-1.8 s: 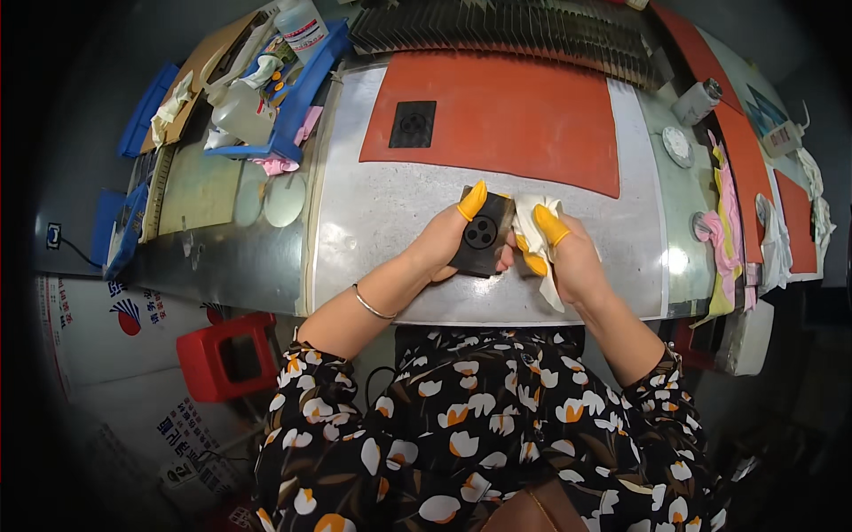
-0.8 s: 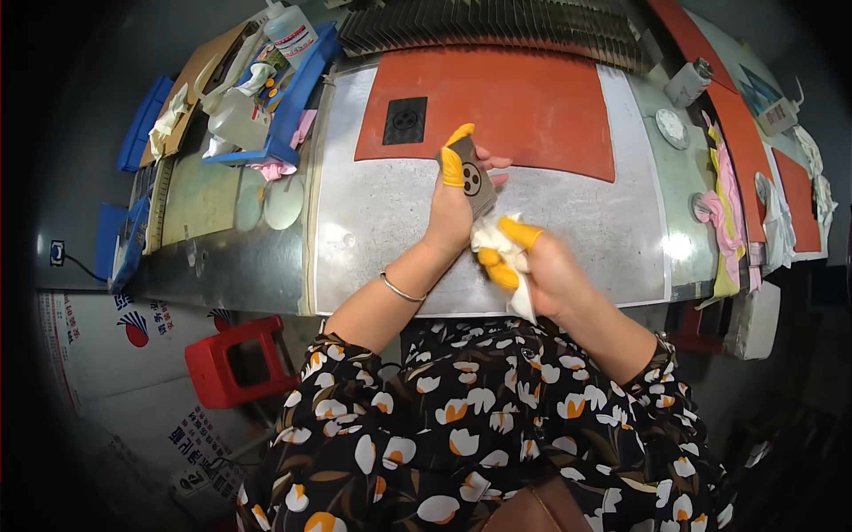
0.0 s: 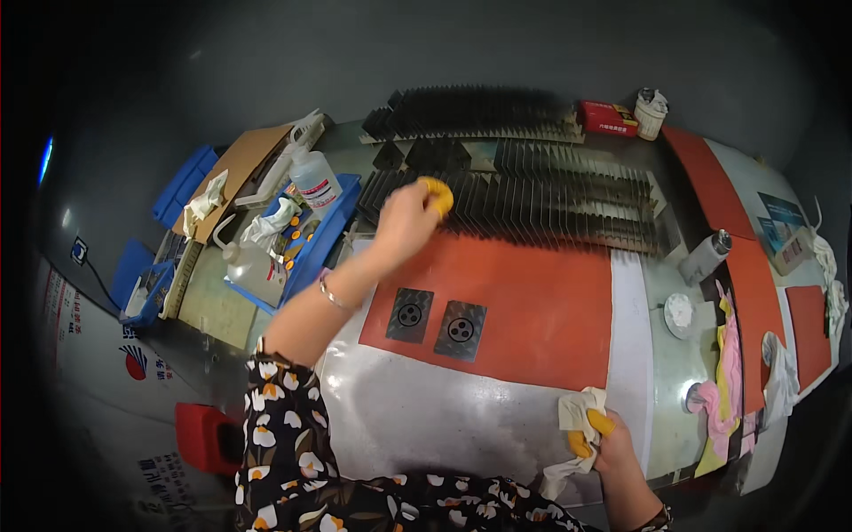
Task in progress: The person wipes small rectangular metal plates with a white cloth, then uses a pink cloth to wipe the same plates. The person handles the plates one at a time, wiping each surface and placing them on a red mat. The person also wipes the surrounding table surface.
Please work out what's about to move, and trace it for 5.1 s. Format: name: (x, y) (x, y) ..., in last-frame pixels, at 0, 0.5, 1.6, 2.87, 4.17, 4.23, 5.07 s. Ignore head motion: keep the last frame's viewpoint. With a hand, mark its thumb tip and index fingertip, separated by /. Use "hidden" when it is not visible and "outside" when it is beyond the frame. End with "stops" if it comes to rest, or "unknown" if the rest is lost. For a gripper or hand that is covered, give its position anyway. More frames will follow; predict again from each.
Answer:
rectangular metal plate with round three-dot mark: hidden hidden (481, 457) (445, 477) (509, 349) stops
white cloth: (578, 428) (606, 434) (649, 409) (535, 452) (573, 453) (576, 449) (599, 444)
left hand: (444, 206)/(437, 196) (447, 126)/(438, 130) (496, 469)/(519, 448) (469, 471)/(486, 466) (515, 316)/(524, 324) (520, 307)/(524, 311) (434, 144)/(422, 135)
right hand: (592, 410)/(574, 415) (630, 431)/(612, 433) (640, 429)/(628, 405) (548, 477)/(517, 459) (575, 446)/(561, 443) (576, 445)/(562, 443) (585, 458)/(581, 441)

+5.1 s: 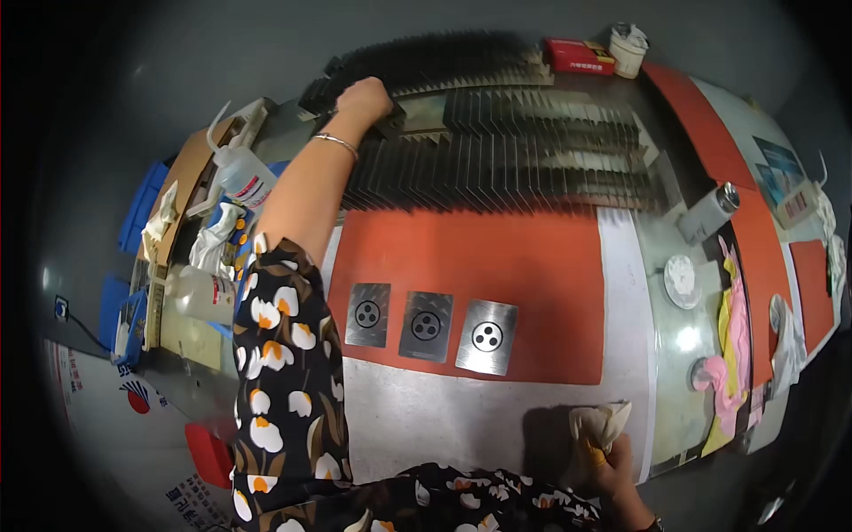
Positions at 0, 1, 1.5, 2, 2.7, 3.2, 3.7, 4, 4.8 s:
rectangular metal plate with round three-dot mark: (390, 122) (458, 450) (450, 467) (449, 466) (426, 456) (435, 433) (484, 365) (542, 310) (545, 335)
white cloth: (598, 432) (473, 526) (500, 531) (461, 529) (485, 513) (479, 509) (544, 496) (576, 485) (525, 506)
left hand: (381, 106)/(368, 98) (462, 460)/(486, 450) (463, 499)/(481, 486) (466, 497)/(477, 492) (441, 481)/(464, 469) (452, 467)/(465, 452) (487, 345)/(513, 356) (549, 293)/(548, 291) (527, 445)/(544, 397)
right hand: (584, 448)/(578, 430) (492, 457)/(486, 448) (534, 481)/(499, 476) (519, 482)/(483, 474) (538, 466)/(507, 449) (525, 461)/(505, 443) (555, 458)/(541, 441) (577, 454)/(565, 435) (575, 421)/(534, 411)

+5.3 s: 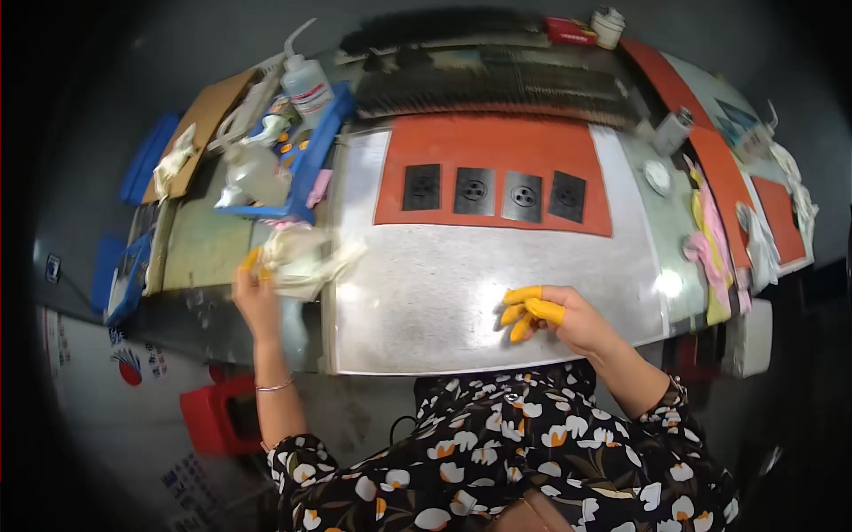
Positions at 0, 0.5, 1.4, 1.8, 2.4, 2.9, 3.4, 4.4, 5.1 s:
white cloth: (304, 259) (278, 251) (269, 261) stops
pink cloth with round pad end: (703, 255) (701, 242) (579, 288) (624, 353) (603, 340) (623, 409) (616, 359) (737, 160) (706, 176)
left hand: (271, 269)/(264, 252) (297, 253)/(273, 233) (565, 307)/(566, 270) (613, 356)/(622, 333) (605, 342)/(613, 318) (607, 339)/(617, 314) (554, 313)/(561, 288) (435, 308)/(436, 291) (445, 312)/(450, 297)
right hand: (527, 306)/(505, 303) (678, 263)/(681, 250) (559, 298)/(551, 285) (602, 391)/(643, 351) (602, 350)/(608, 342) (627, 364)/(624, 367) (543, 332)/(561, 328) (730, 155)/(729, 153) (691, 118)/(687, 110)

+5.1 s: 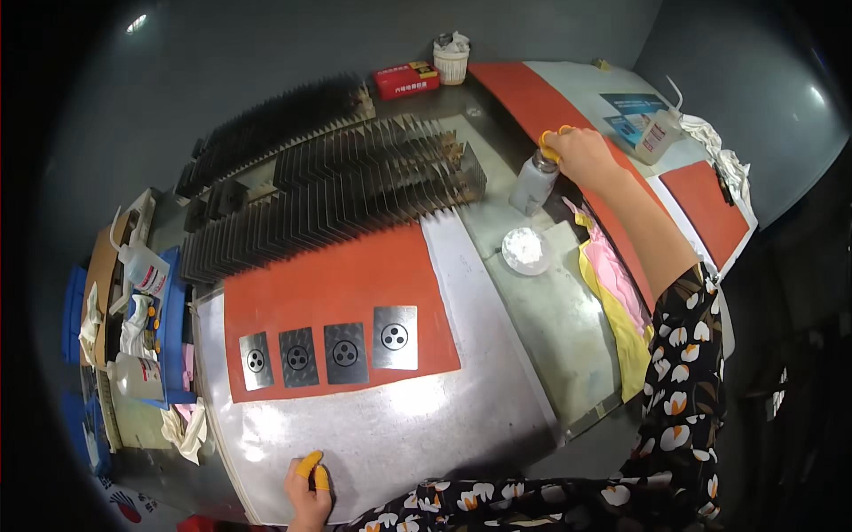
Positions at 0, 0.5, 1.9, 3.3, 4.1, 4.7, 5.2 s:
pink cloth with round pad end: (593, 225) (575, 235) (486, 372) (500, 376) (510, 376) (502, 365) (501, 325)
left hand: (319, 468)/(318, 457) (318, 468)/(318, 454) (220, 365)/(212, 353) (217, 367)/(208, 349) (221, 367)/(213, 354) stops
right hand: (560, 151)/(552, 143) (558, 238)/(563, 228) (466, 336)/(462, 330) (408, 368)/(414, 364) (410, 375)/(414, 373) (408, 370)/(405, 365) (404, 330)/(407, 328)

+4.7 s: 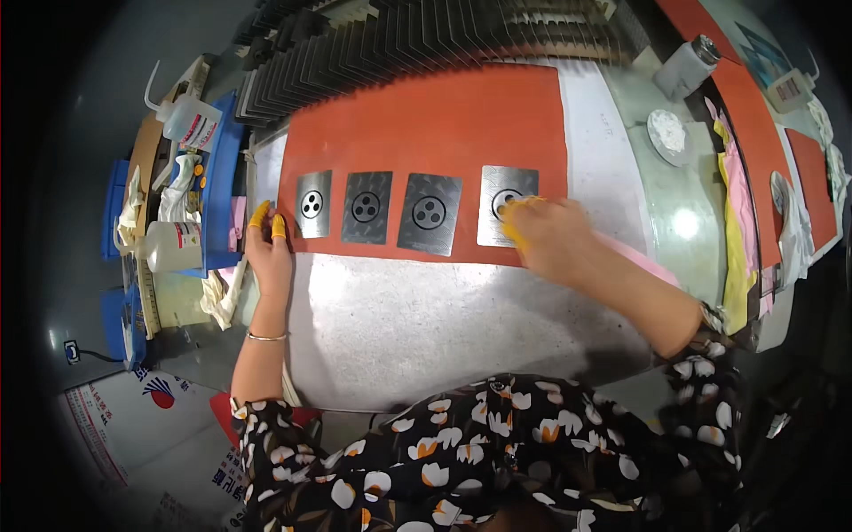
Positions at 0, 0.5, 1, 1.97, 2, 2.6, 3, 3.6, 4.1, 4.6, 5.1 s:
pink cloth with round pad end: (631, 257) (644, 209) hidden hidden hidden (583, 233) (574, 254) (559, 265) hidden hidden hidden
left hand: (278, 224)/(270, 209) (278, 220)/(271, 204) (276, 223)/(270, 207) (284, 221)/(276, 203) (284, 219)/(276, 202) (285, 220)/(278, 202) (290, 223)/(282, 205) (293, 218)/(284, 202) (283, 220)/(278, 205) (279, 211)/(275, 199) (317, 186)/(306, 168)
right hand: (520, 235)/(517, 229) (526, 185)/(530, 183) (530, 172)/(532, 170) (508, 162)/(510, 159) (507, 161)/(509, 158) (497, 245)/(505, 234) (470, 240)/(471, 235) (454, 265)/(457, 260) (744, 74)/(743, 70) (685, 37)/(679, 20) (692, 215)/(691, 205)

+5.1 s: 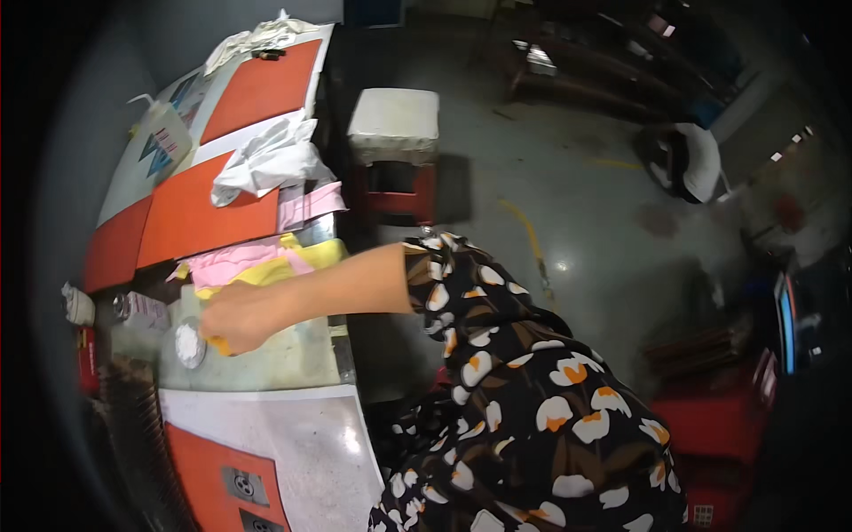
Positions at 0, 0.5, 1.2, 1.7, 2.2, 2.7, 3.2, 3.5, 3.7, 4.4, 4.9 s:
pink cloth with round pad end: hidden (273, 286) (257, 356) (249, 415) (231, 455) (260, 441) (268, 453) (273, 461) (268, 459) (249, 449) hidden
right hand: (235, 346)/(231, 339) (223, 303)/(223, 295) (199, 297)/(198, 290) (235, 433)/(234, 434) (245, 463)/(238, 459) (273, 492)/(269, 486) (278, 501)/(273, 495) (277, 505)/(273, 500) (278, 510)/(275, 504) (260, 500)/(254, 496) (246, 487)/(243, 483)

